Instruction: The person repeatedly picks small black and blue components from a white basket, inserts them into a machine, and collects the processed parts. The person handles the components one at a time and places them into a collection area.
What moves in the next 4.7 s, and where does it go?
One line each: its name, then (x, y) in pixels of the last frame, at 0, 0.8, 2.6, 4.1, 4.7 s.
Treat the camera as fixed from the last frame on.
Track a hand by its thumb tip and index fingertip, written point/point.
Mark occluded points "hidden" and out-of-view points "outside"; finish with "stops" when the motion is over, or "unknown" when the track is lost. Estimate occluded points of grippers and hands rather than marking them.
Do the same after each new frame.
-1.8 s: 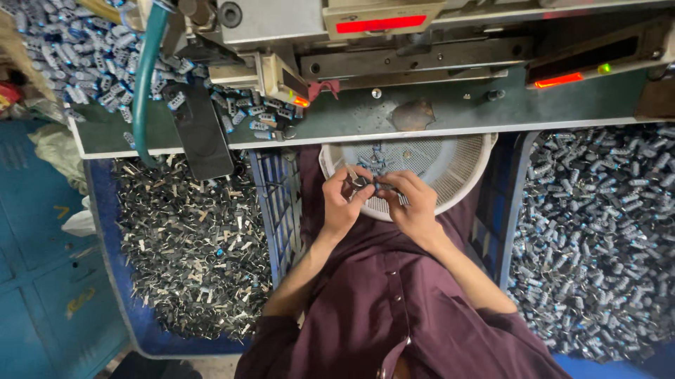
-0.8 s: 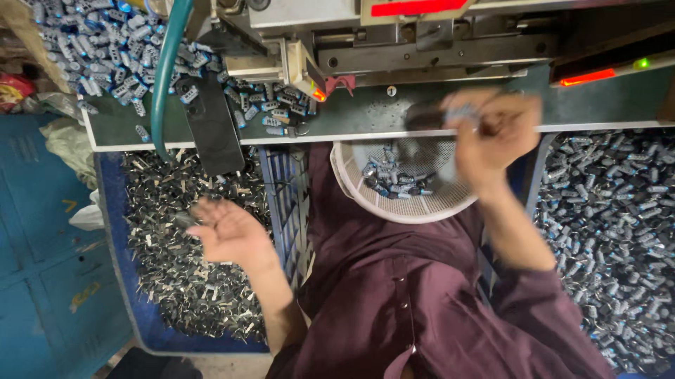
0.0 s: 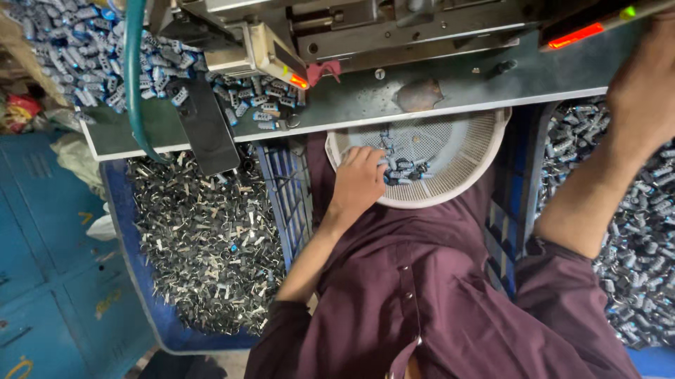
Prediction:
small black and blue component: hidden hidden hidden (410, 177) (426, 173)
left hand: (383, 168)/(383, 156) (411, 180)/(413, 171) (363, 180)/(361, 175) (409, 188)/(404, 169) (405, 189)/(419, 179)

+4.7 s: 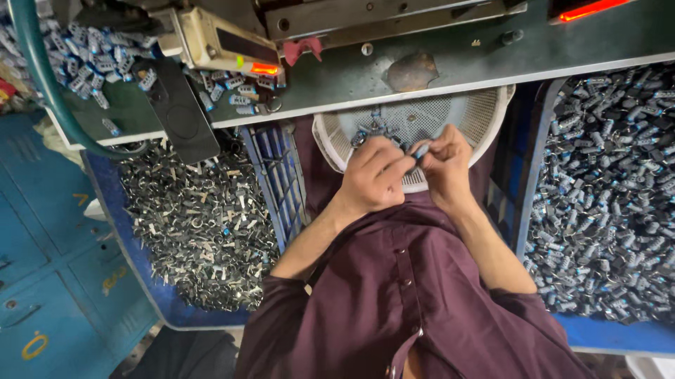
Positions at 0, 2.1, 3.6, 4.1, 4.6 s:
left hand: (396, 172)/(410, 162) (356, 168)/(362, 174) (383, 158)/(385, 154) (390, 159)/(390, 150) (377, 152)/(383, 142)
right hand: (423, 156)/(438, 149) (525, 145)/(536, 125) unknown

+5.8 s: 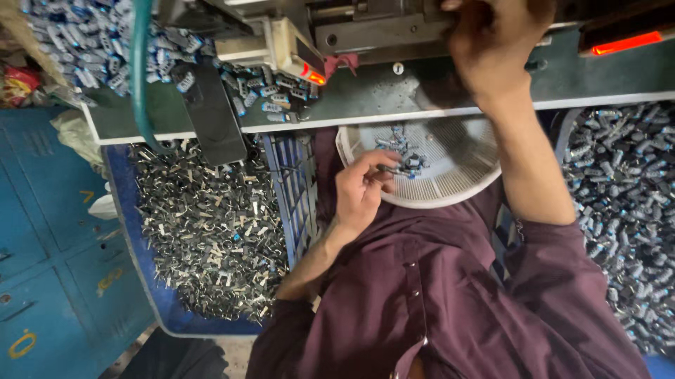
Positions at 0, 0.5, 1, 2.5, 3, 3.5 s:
small black and blue component: (398, 171) (363, 178) (378, 184) hidden hidden hidden
left hand: (387, 169)/(389, 164) (348, 167)/(360, 172) (366, 172)/(377, 178) (385, 168)/(382, 163) (376, 172)/(376, 166) (375, 167)/(375, 162)

